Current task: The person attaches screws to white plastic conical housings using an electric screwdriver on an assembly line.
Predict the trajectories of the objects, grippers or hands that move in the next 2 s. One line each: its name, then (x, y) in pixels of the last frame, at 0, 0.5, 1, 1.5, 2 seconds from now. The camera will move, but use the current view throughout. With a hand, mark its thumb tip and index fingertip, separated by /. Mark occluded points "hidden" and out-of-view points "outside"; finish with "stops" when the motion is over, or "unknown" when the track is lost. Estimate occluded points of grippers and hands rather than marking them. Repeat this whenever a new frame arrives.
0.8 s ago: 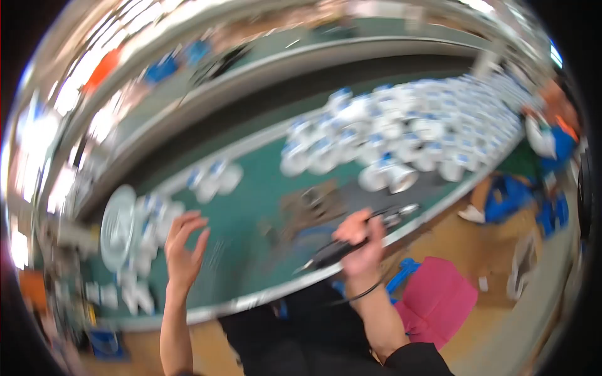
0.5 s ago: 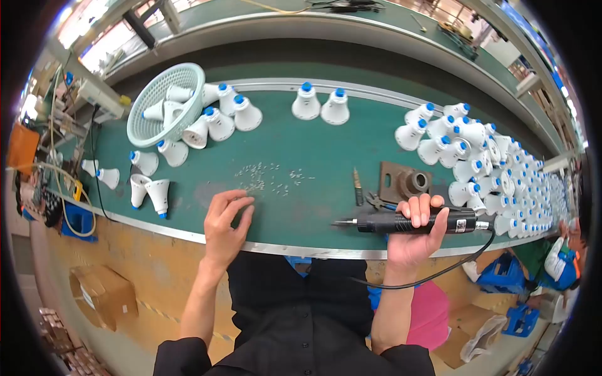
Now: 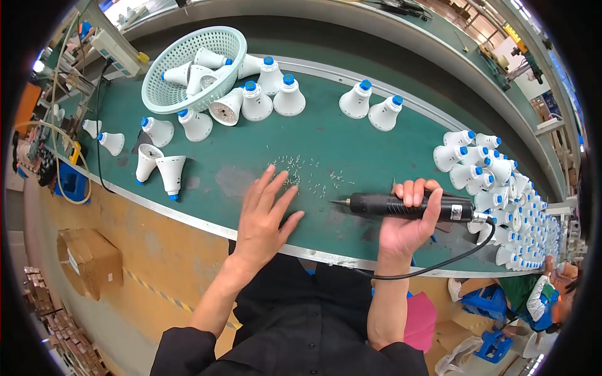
black electric screwdriver: (410, 206) (402, 196) (412, 214) (416, 219) (435, 230)
left hand: (297, 215)/(295, 188) (309, 214)/(307, 189) (326, 213)/(327, 205) (330, 219)/(332, 212) (345, 228)/(346, 222)
right hand: (443, 193)/(430, 189) (435, 180)/(422, 176) (449, 201)/(437, 196) (449, 208)/(436, 204) (464, 220)/(451, 216)

